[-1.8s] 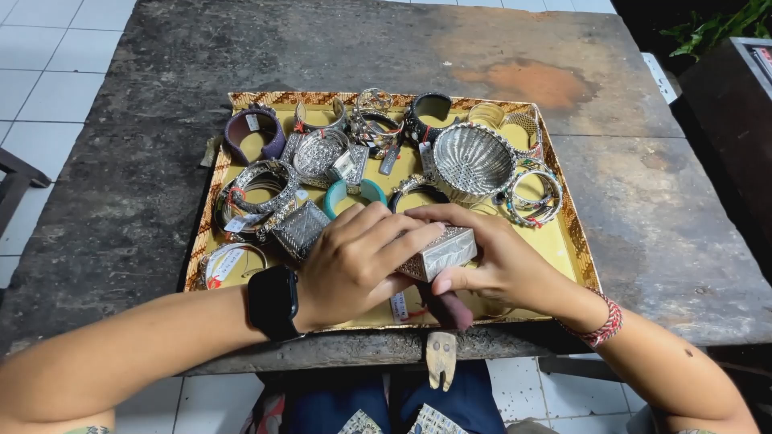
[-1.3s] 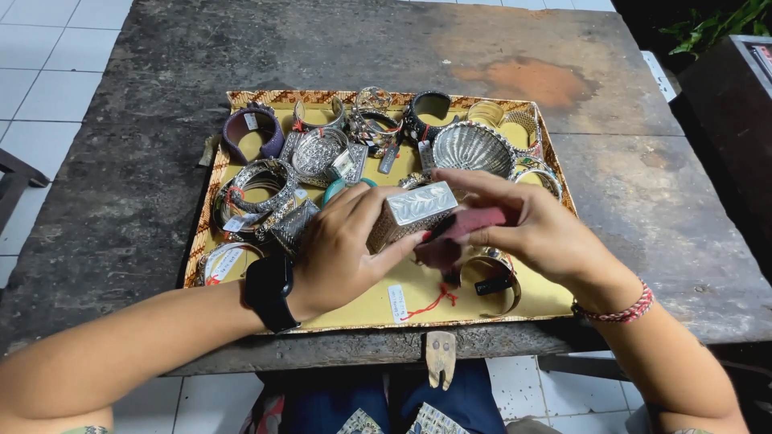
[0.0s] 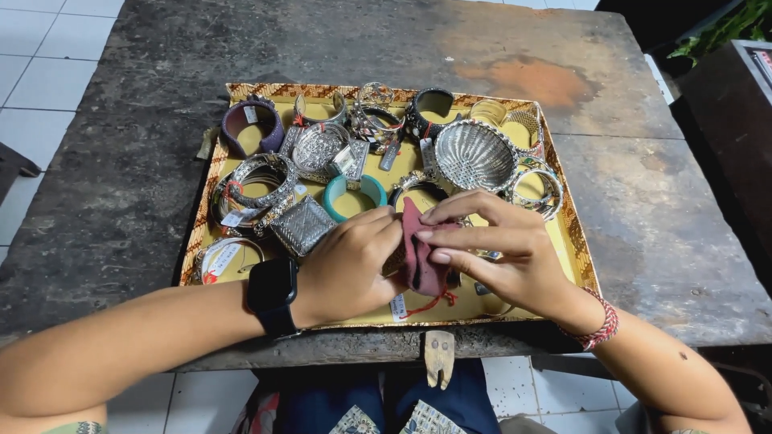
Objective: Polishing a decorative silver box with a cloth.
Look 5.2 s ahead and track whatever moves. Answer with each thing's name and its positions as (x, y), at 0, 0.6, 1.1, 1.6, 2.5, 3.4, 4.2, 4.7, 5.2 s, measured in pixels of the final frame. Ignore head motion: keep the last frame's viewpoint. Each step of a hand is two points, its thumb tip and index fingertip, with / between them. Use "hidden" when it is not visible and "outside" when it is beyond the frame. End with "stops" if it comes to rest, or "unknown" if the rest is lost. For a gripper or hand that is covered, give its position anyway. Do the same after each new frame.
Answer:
ornate rectangular silver box: (396, 256) (406, 261) (407, 261) (408, 248) (413, 247) (422, 218) (428, 215) (419, 217) (419, 212)
maroon polishing cloth: (422, 253) (440, 261) (443, 269) (453, 250) (454, 213) (481, 183) (497, 185) (481, 188) (482, 189)
left hand: (398, 263)/(390, 256) (420, 273)/(405, 254) (422, 276)/(407, 254) (428, 264)/(420, 235) (412, 256)/(420, 224) (383, 226)/(430, 195) (429, 252)/(418, 189) (426, 253)/(404, 202) (429, 251)/(406, 208)
right hand: (434, 257)/(421, 235) (432, 258)/(413, 212) (439, 244)/(414, 221) (453, 224)/(432, 220) (446, 237)/(439, 189) (471, 195)/(457, 149) (503, 202)/(477, 225) (470, 218)/(471, 213) (470, 210)/(473, 211)

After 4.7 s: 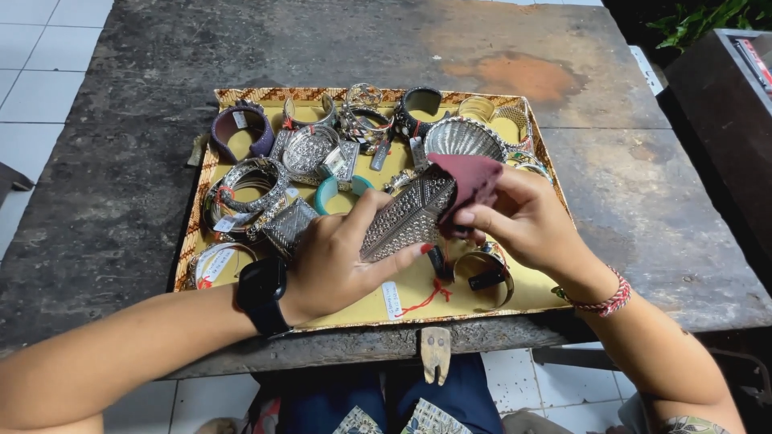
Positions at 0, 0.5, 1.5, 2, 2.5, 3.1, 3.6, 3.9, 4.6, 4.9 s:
ornate rectangular silver box: (408, 217) (408, 212) (400, 225) (401, 214) (406, 204) (411, 207) (412, 206) (399, 203) (411, 208) (410, 214)
maroon polishing cloth: (468, 186) (470, 186) (450, 189) (455, 184) (469, 151) (479, 151) (476, 171) (442, 198) (470, 190) (450, 211)
left hand: (416, 252)/(393, 202) (419, 249)/(395, 208) (423, 255)/(396, 211) (420, 241)/(395, 207) (414, 226)/(391, 203) (415, 232)/(389, 213) (417, 234)/(387, 211) (412, 231)/(392, 202) (419, 243)/(398, 194) (423, 254)/(406, 199)
right hand: (459, 216)/(460, 210) (458, 207)/(462, 209) (441, 215)/(460, 211) (452, 203)/(455, 214) (476, 178)/(471, 174) (497, 155)/(499, 123) (491, 177)/(504, 171) (516, 162)/(489, 154) (469, 186)/(458, 164) (451, 206)/(445, 167)

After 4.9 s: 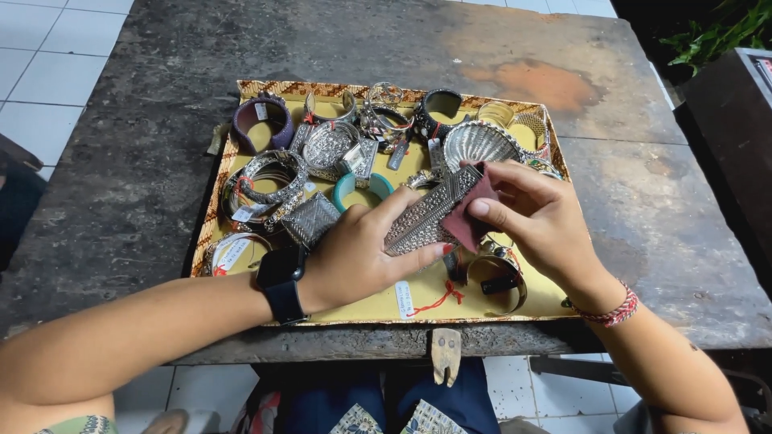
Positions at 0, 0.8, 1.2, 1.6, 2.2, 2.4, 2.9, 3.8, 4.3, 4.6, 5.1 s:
ornate rectangular silver box: (431, 213) (436, 220) (442, 221) (440, 212) (436, 223) (440, 224) (437, 229) (435, 234) (427, 238) stops
maroon polishing cloth: (470, 212) (476, 224) (500, 181) (474, 171) (477, 178) (474, 183) (464, 190) (463, 212) (458, 232) stops
left hand: (442, 254)/(426, 198) (444, 261)/(431, 205) (444, 254)/(431, 211) (439, 245)/(422, 199) (440, 251)/(430, 209) (436, 247)/(432, 207) (432, 253)/(423, 215) (435, 260)/(418, 219) (408, 251)/(415, 221) (419, 259)/(414, 221) (410, 253)/(415, 219)
right hand: (473, 208)/(468, 168) (472, 211)/(473, 173) (502, 166)/(505, 205) (503, 178)/(470, 147) (496, 205)/(461, 197) (492, 202)/(453, 200) (482, 206)/(458, 219) (473, 226)/(451, 212) (458, 260)/(433, 212) (454, 261)/(431, 210) (451, 263)/(431, 213)

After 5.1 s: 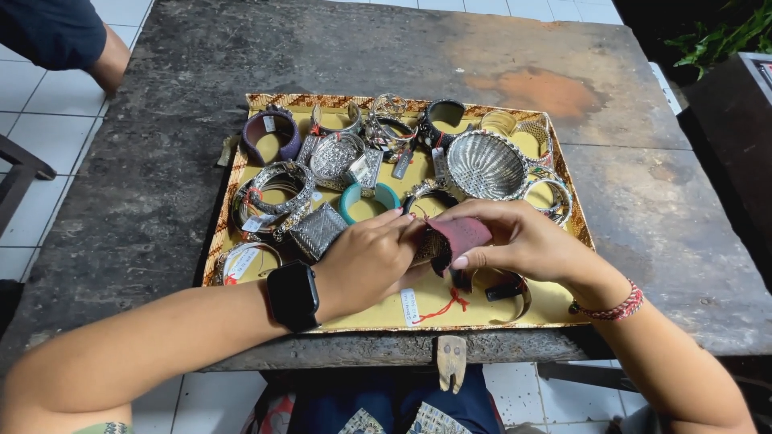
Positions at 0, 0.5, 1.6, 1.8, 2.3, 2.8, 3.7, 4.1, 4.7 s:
ornate rectangular silver box: (428, 245) (430, 242) (418, 239) (413, 235) (420, 225) (433, 196) (452, 197) (428, 180) (424, 173)
maroon polishing cloth: (458, 239) (456, 237) (447, 227) (448, 222) (458, 213) (499, 169) (487, 144) (488, 157) (455, 200)
left hand: (415, 259)/(420, 226) (426, 273)/(417, 227) (419, 275)/(416, 225) (423, 261)/(408, 232) (420, 253)/(423, 230) (425, 211)/(423, 189) (430, 215)/(449, 173) (418, 195)/(425, 160) (416, 187)/(418, 154)
right hand: (456, 269)/(435, 220) (452, 263)/(434, 218) (441, 257)/(437, 218) (441, 243)/(435, 194) (466, 220)/(446, 194) (511, 167)/(485, 151) (498, 157)/(493, 119) (514, 135)/(496, 146) (465, 177)/(466, 174)

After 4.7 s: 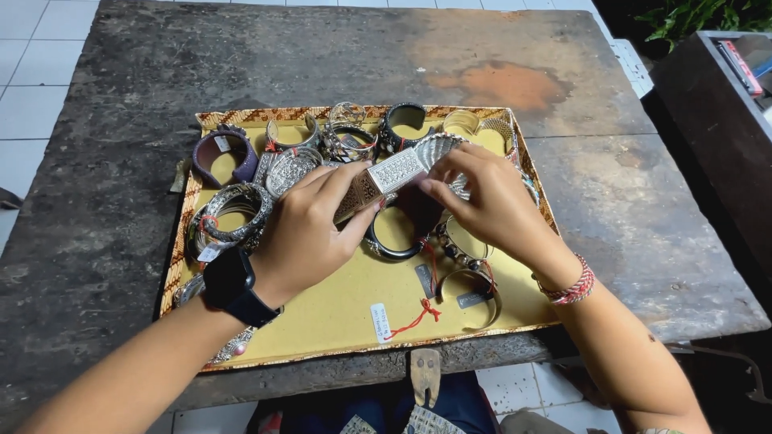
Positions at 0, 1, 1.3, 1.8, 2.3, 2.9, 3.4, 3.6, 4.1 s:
ornate rectangular silver box: (380, 184) (384, 188) (384, 193) (382, 189) (384, 188) (385, 190) (385, 189) (386, 192) (398, 200)
maroon polishing cloth: (419, 207) (485, 146) (476, 145) (430, 173) (429, 160) (431, 186) (438, 185) (437, 198) (459, 159)
left hand: (373, 200)/(372, 166) (376, 207)/(379, 169) (376, 216)/(374, 171) (373, 210)/(369, 168) (376, 211)/(374, 168) (375, 211)/(374, 171) (376, 213)/(374, 169) (381, 215)/(376, 171) (386, 222)/(383, 180)
right hand: (426, 183)/(428, 180) (482, 150)/(461, 138) (490, 113)/(428, 146) (458, 188)/(427, 140) (450, 162)/(436, 140) (442, 177)/(426, 155) (438, 172)/(437, 164) (437, 168)/(442, 165) (468, 130)/(482, 149)

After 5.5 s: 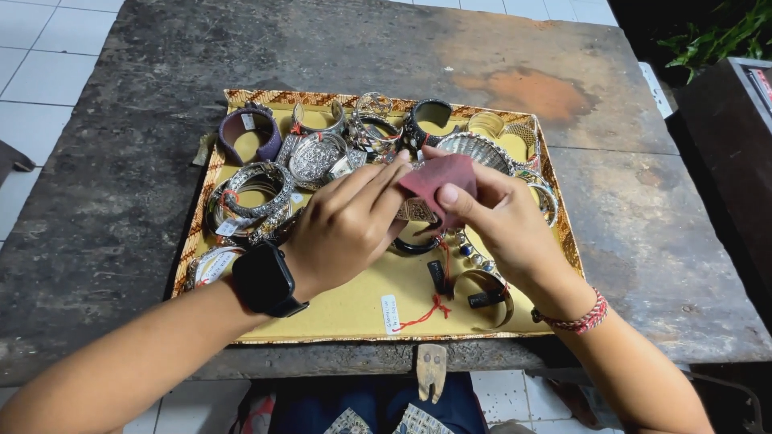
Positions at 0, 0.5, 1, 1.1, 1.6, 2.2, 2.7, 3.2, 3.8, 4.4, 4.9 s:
ornate rectangular silver box: (414, 201) (416, 203) (421, 205) (425, 202) (421, 189) (413, 220) (408, 230) (413, 207) (415, 207) (413, 212) (420, 196)
maroon polishing cloth: (442, 187) (439, 193) (446, 193) (459, 186) (471, 192) (481, 198) (458, 219) (432, 247) (428, 248) (440, 228) (420, 238)
left hand: (400, 199)/(404, 177) (398, 191)/(406, 178) (402, 190)/(408, 175) (399, 193)/(408, 181) (414, 195)/(403, 113) (410, 214)/(420, 128) (403, 219)/(422, 146) (402, 202)/(415, 136) (405, 202)/(420, 139) (403, 203)/(421, 140) (405, 202)/(407, 124)
right hand: (441, 190)/(422, 169) (437, 207)/(424, 166) (443, 206)/(428, 167) (459, 188)/(436, 184) (454, 202)/(438, 165) (476, 178)/(456, 213) (456, 219)/(448, 176) (417, 271)/(434, 155) (420, 268)/(437, 156) (438, 225)/(446, 169) (411, 243)/(430, 151)

